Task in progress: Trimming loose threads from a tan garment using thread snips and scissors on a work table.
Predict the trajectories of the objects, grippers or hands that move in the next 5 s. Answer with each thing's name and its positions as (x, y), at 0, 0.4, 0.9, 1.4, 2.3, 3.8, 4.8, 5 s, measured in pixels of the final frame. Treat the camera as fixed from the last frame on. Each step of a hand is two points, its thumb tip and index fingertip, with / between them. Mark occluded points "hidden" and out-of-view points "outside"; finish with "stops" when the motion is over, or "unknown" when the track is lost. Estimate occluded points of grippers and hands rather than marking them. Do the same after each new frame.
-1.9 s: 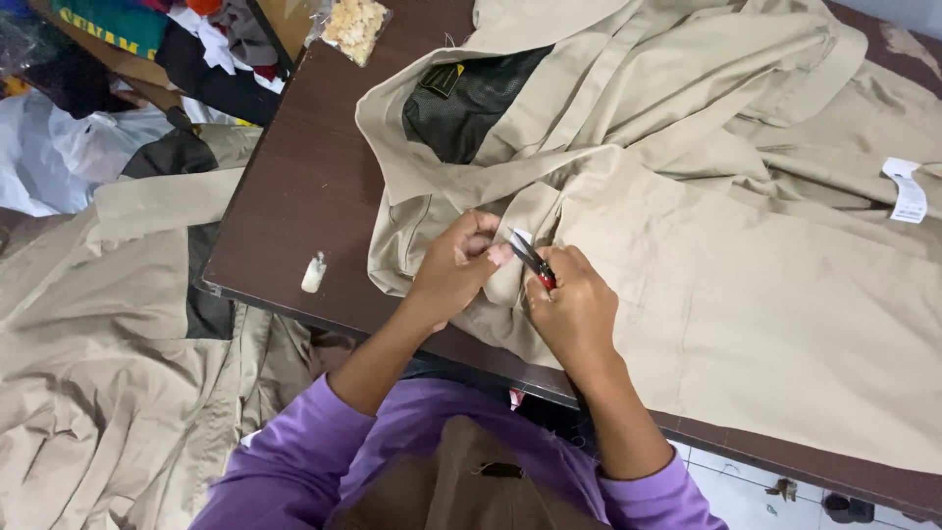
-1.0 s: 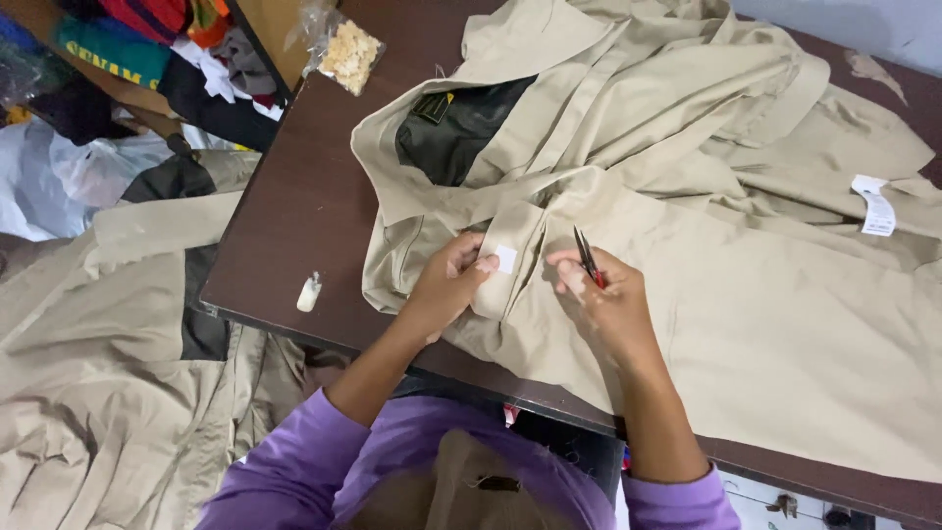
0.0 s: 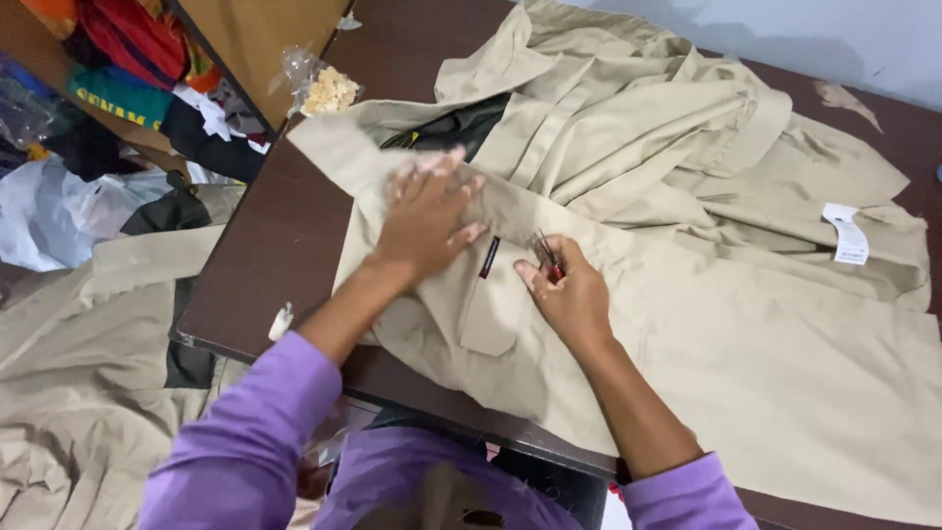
tan shirt with dark collar lining: (626, 243) (624, 243) (605, 233) (605, 233) (628, 234) (585, 246) (553, 244) (568, 245)
red and black thread snips: (549, 259) (525, 273) (521, 292) (633, 239) (669, 242) (668, 266) (642, 217) (655, 312)
left hand: (480, 231)/(479, 189) (407, 176)/(428, 156) (398, 166)/(414, 148) (394, 158)/(409, 141) (522, 234)/(517, 196) (486, 300)/(485, 270) (384, 294)/(372, 318) (355, 271)/(355, 283)
right hand: (517, 270)/(538, 249) (508, 286)/(525, 261) (506, 298)/(514, 289) (637, 218)/(598, 224) (643, 257)/(635, 236) (639, 260)/(631, 256) (606, 226)/(606, 236) (612, 319)/(608, 339)

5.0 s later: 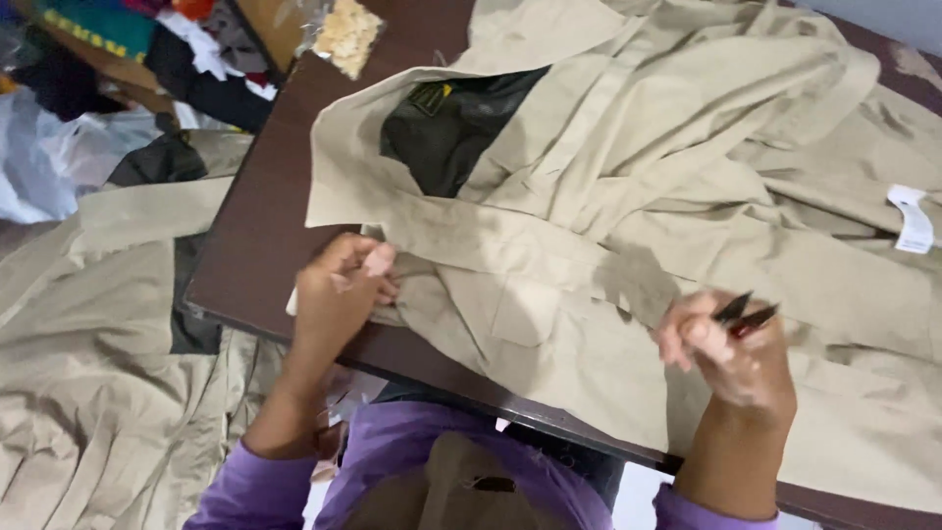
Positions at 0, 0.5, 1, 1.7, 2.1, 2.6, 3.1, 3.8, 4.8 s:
tan shirt with dark collar lining: (640, 236) (648, 237) (654, 229) (690, 247) (687, 247) (685, 250) (678, 251) (689, 234) (752, 152)
red and black thread snips: (740, 319) (621, 336) (563, 288) (613, 355) (597, 336) (572, 371) (610, 323) (617, 297) (646, 185)
left hand: (389, 251)/(387, 263) (352, 214)/(363, 200) (443, 270)/(479, 260) (513, 293)/(556, 293) (534, 300)/(545, 303) (559, 300)/(555, 312) (525, 313)/(526, 320) (563, 292)/(561, 284) (635, 140)/(602, 149)
right hand: (690, 324)/(677, 343) (580, 331)/(579, 303) (537, 285)/(547, 271) (574, 325)/(578, 314) (574, 314)/(569, 314) (540, 358)/(533, 362) (581, 310)/(573, 300) (578, 282)/(573, 289) (622, 172)/(617, 180)

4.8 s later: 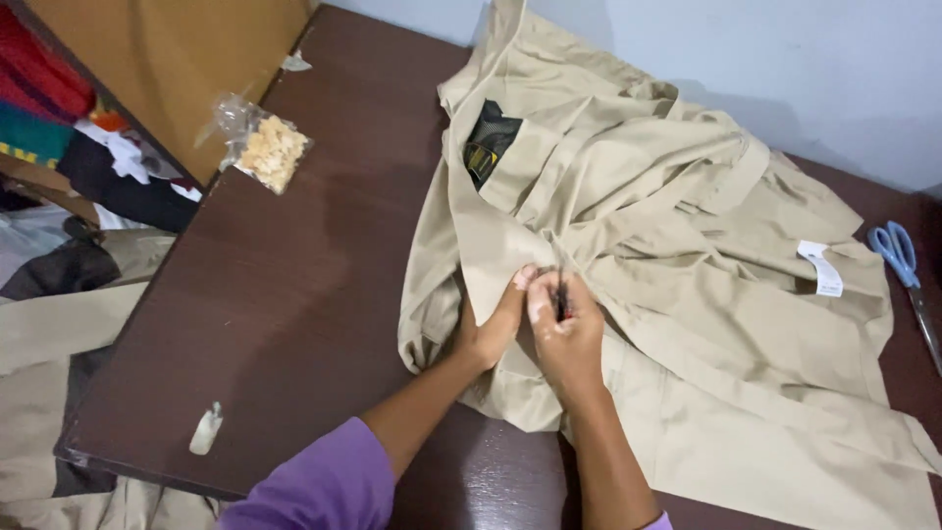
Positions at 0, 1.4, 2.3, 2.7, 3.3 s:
tan shirt with dark collar lining: (648, 272) (644, 279) (643, 286) (650, 294) (651, 292)
red and black thread snips: (561, 297) (555, 277) (568, 289) (575, 296) (559, 291)
left hand: (546, 256)/(521, 257) (523, 260)/(525, 252) (489, 254)/(515, 248) (564, 297)/(548, 284) (528, 281)/(531, 273)
right hand: (538, 284)/(535, 292) (549, 282)/(558, 271) (540, 425)/(548, 430) (542, 282)/(544, 271) (544, 296)/(551, 303)

